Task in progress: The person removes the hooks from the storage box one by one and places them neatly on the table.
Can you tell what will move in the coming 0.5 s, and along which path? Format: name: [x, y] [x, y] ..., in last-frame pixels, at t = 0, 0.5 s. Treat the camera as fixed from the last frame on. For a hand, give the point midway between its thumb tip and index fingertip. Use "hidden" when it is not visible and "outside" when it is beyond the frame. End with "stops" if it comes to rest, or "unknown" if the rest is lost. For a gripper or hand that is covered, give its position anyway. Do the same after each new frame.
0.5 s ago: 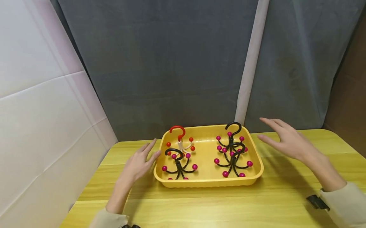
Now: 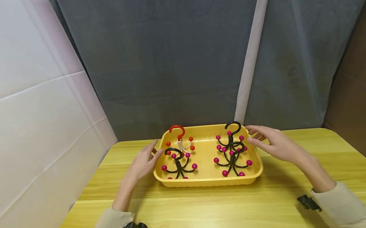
right hand: [238, 135] [233, 144]

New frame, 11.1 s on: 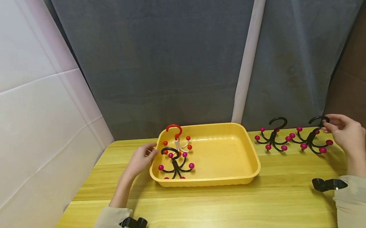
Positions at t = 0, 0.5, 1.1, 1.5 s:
right hand: [317, 120] [321, 113] [293, 104] [270, 107]

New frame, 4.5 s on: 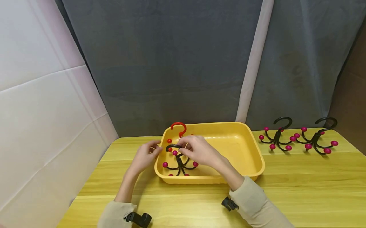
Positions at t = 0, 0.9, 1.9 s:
black multi-prong hook with pink balls: [180, 161] [182, 152] [218, 138]
right hand: [170, 149] [177, 139] [217, 121]

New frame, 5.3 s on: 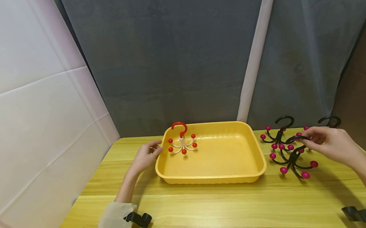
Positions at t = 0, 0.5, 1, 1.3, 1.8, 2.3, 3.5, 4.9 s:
right hand: [293, 140] [293, 144] [291, 140] [290, 136] [276, 133] [256, 137] [215, 134] [185, 115]

